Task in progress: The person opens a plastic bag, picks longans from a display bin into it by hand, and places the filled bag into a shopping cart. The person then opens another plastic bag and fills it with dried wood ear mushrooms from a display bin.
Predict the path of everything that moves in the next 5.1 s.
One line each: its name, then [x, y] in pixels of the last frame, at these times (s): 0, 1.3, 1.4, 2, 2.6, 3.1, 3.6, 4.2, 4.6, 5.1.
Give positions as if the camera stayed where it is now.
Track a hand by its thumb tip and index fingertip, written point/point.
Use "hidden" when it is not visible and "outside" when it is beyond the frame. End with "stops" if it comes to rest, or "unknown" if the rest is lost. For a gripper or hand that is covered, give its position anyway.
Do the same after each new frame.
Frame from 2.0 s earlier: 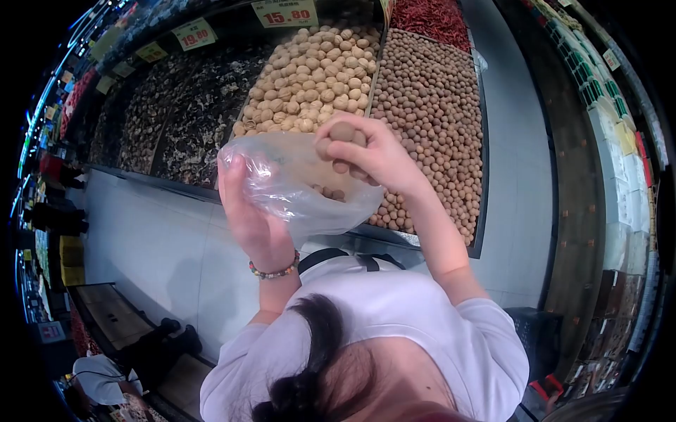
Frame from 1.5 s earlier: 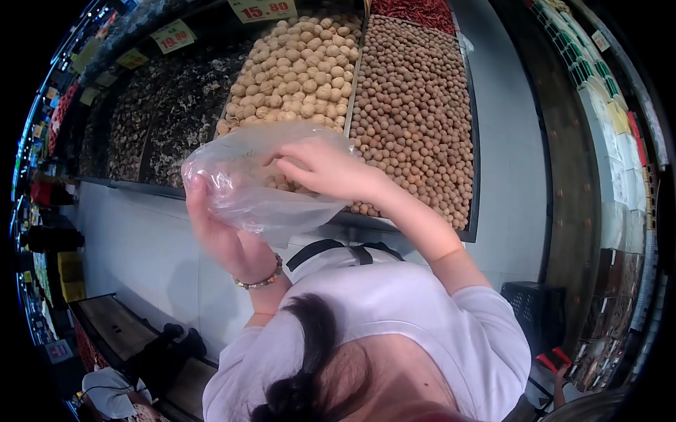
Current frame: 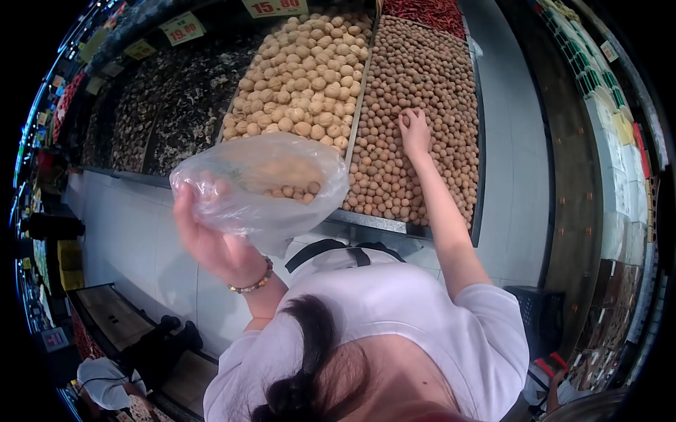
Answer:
clear plastic bag: [264, 186] [308, 148] [300, 155] [278, 160] [282, 169] [258, 191] [253, 177] [196, 174] [165, 210] [146, 245]
handful of longans: hidden hidden hidden hidden [429, 128] [378, 123] hidden hidden hidden hidden
handful of longans: hidden hidden hidden hidden hidden hidden hidden hidden [405, 153] [291, 207]
left hand: [186, 197]/[190, 177] [227, 125]/[236, 111] [214, 137]/[223, 125] [190, 158]/[194, 149] [213, 164]/[208, 148] [263, 111]/[249, 105] [248, 112]/[245, 102] [125, 195]/[129, 162] [89, 225]/[94, 217] [77, 245]/[86, 231]
right hand: [400, 118]/[403, 115] [381, 145]/[355, 125] [429, 103]/[420, 87] [413, 139]/[423, 130] [420, 127]/[424, 122] [402, 109]/[372, 104] [317, 153]/[318, 139] [387, 161]/[403, 143] [394, 147]/[403, 141] [438, 140]/[440, 141]

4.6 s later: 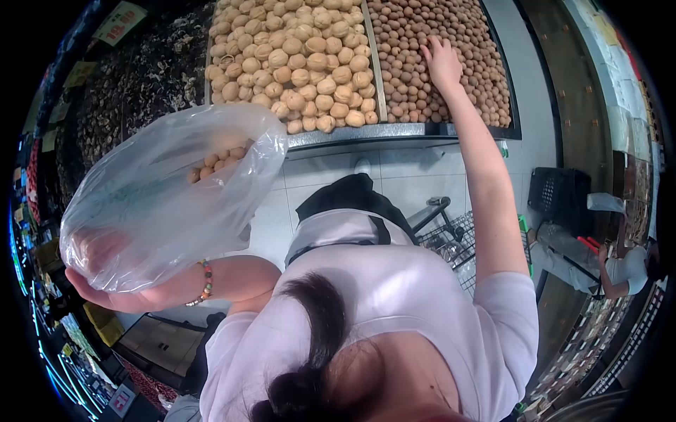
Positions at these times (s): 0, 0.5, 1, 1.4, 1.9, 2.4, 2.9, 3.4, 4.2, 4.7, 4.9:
clear plastic bag: [177, 192] [168, 258] [171, 298] [177, 351] [210, 362] [228, 378] [217, 383] [261, 374] [304, 293] [254, 339] [219, 385]
wire shopping cart with green trim: [465, 248] [465, 248] [465, 248] [465, 248] [465, 248] [414, 348] [450, 315] [467, 307] [509, 245] stops
handful of longans: [436, 51] [357, 123] [196, 324] hidden hidden hidden hidden hidden hidden hidden hidden
single brown longan: hidden hidden hidden hidden hidden hidden [380, 300] [380, 300] [390, 260] [349, 243] [332, 255]
left hand: [78, 279]/[76, 263] [81, 317]/[79, 291] [130, 304]/[132, 292] [160, 353]/[163, 324] [157, 364]/[159, 363] [178, 386]/[179, 386] [175, 388]/[177, 386] [225, 396]/[224, 394] [308, 304]/[305, 297] [253, 356]/[237, 358] [220, 400]/[204, 404]
right hand: [423, 47]/[430, 39] [471, 33]/[468, 36] [186, 314]/[177, 307] [197, 297]/[195, 297] [323, 391]/[335, 380] [354, 365]/[358, 364] [396, 340]/[404, 334] [411, 342]/[421, 336] [388, 255]/[397, 252] [351, 241]/[349, 239] [338, 254]/[330, 248]

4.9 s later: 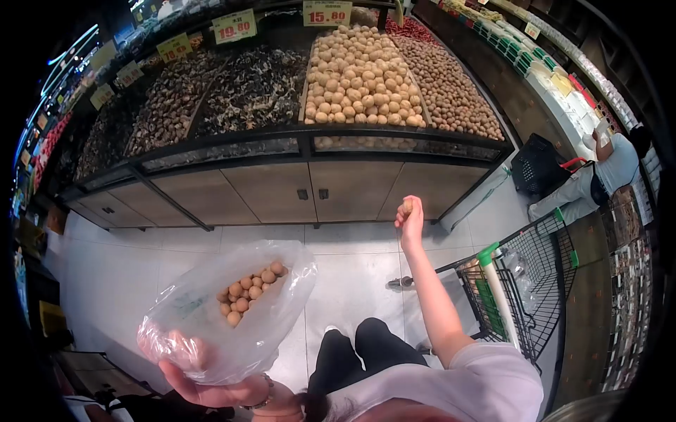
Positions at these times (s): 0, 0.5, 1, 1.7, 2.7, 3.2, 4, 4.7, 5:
clear plastic bag: [230, 311] [206, 170] [294, 36] [345, 21] [426, 7] [426, 6] [429, 8] [416, 13] [417, 12]
single brown longan: [407, 206] [389, 69] hidden hidden hidden hidden hidden hidden hidden
handful of longans: hidden hidden hidden hidden hidden [436, 64] [416, 30] hidden hidden
left hand: [209, 359]/[157, 357] [116, 199]/[120, 161] [263, 27]/[214, 24] [342, 15]/[323, 10] [426, 2]/outside outside outside outside outside
right hand: [414, 200]/[405, 199] [388, 71]/[387, 65] [391, 59]/[388, 47] [445, 95]/[453, 84] [432, 67]/[434, 64] [432, 64]/[433, 63] [420, 30]/[408, 30] [426, 60]/[431, 58] [421, 62]/[425, 59]

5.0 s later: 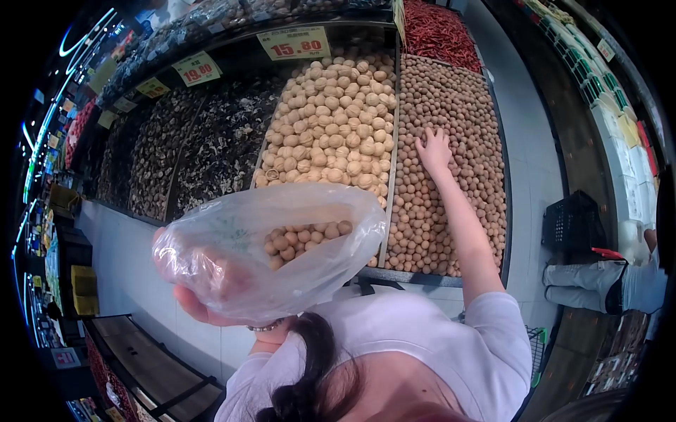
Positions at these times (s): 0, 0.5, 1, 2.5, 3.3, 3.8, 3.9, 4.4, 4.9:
clear plastic bag: [271, 251] [274, 249] [272, 248] [276, 230] [253, 246] [253, 237] [254, 236] [257, 234] [251, 236]
handful of longans: hidden [439, 135] [432, 142] [289, 222] hidden hidden hidden hidden hidden
handful of longans: hidden hidden hidden hidden hidden hidden hidden [426, 139] [443, 127]
left hand: [177, 300]/[171, 241] [185, 295]/[169, 246] [236, 301]/[179, 280] [234, 279]/[203, 222] [205, 305]/[167, 271] [235, 305]/[166, 270] [236, 303]/[168, 271] [240, 293]/[171, 268] [232, 292]/[166, 272]
right hand: [418, 139]/[427, 132] [430, 133]/[436, 129] [421, 141]/[427, 131] [284, 241]/[274, 221] [406, 130]/[415, 114] [417, 139]/[422, 131] [418, 140]/[422, 133] [418, 140]/[422, 131] [438, 124]/[440, 123]

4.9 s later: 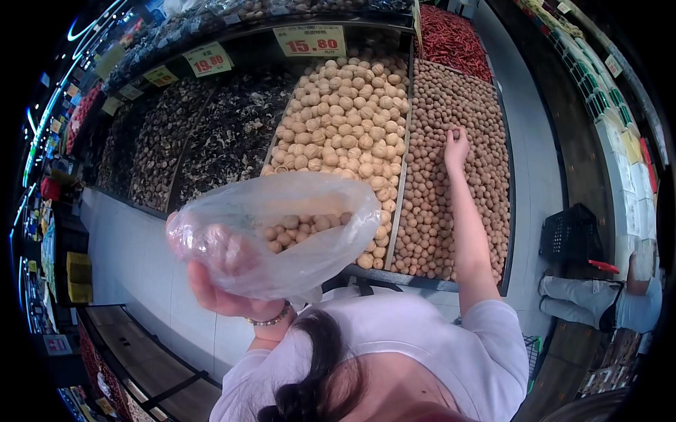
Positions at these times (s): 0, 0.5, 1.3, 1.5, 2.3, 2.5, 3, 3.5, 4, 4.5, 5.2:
clear plastic bag: [278, 235] [281, 228] [243, 218] [253, 224] [379, 224] [378, 229] [390, 239] [389, 248] [404, 248] [373, 249] [398, 225]
handful of longans: [455, 135] [439, 132] hidden hidden hidden hidden hidden hidden hidden hidden hidden
handful of longans: hidden hidden hidden hidden hidden [457, 163] [477, 163] [471, 160] hidden hidden hidden
left hand: [255, 294]/[182, 270] [264, 270]/[199, 234] [220, 278]/[174, 235] [239, 299]/[175, 250] [288, 284]/[271, 217] [300, 280]/[274, 220] [289, 301]/[298, 236] [312, 287]/[299, 240] [343, 293]/[341, 239] [341, 299]/[271, 270] [340, 303]/[315, 243]
right hand: [451, 132]/[453, 130] [446, 119]/[443, 116] [422, 159]/[420, 142] [464, 157]/[480, 146] [450, 162]/[455, 153] [450, 162]/[452, 155] [484, 150]/[478, 142] [479, 149]/[471, 144] [363, 261]/[342, 243] [447, 133]/[459, 119] [435, 147]/[441, 142]

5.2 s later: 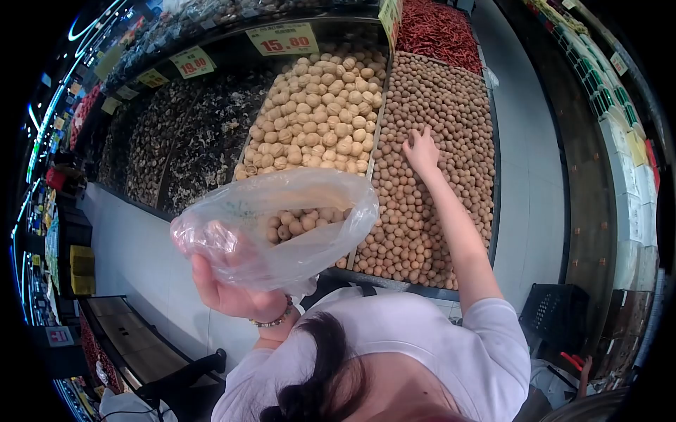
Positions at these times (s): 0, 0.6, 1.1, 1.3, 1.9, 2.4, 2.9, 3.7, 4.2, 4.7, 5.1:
clear plastic bag: [279, 230] [279, 234] [290, 229] [297, 230] [183, 282] [209, 349] outside outside [432, 398] [451, 405] [440, 404]
wire shopping cart with green trim: [514, 368] [514, 368] [514, 368] [514, 368] [514, 368] [514, 368] [514, 368] [418, 414] [419, 412] stops
handful of longans: hidden [420, 142] [449, 139] [387, 200] hidden hidden hidden hidden hidden hidden hidden
left hand: [212, 298]/[190, 244] [193, 276]/[191, 233] [234, 250]/[201, 216] [222, 236]/[231, 202] [153, 319]/[133, 277] [158, 340]/[142, 326] outside outside [339, 418]/[353, 419] stops
right hand: [405, 143]/[413, 136] [412, 143]/[414, 134] [455, 119]/[448, 117] [371, 187]/[360, 188] [246, 284]/[226, 268] [297, 376]/[297, 371] outside outside [441, 410]/[442, 409] [458, 413]/[464, 410] [436, 404]/[446, 404]

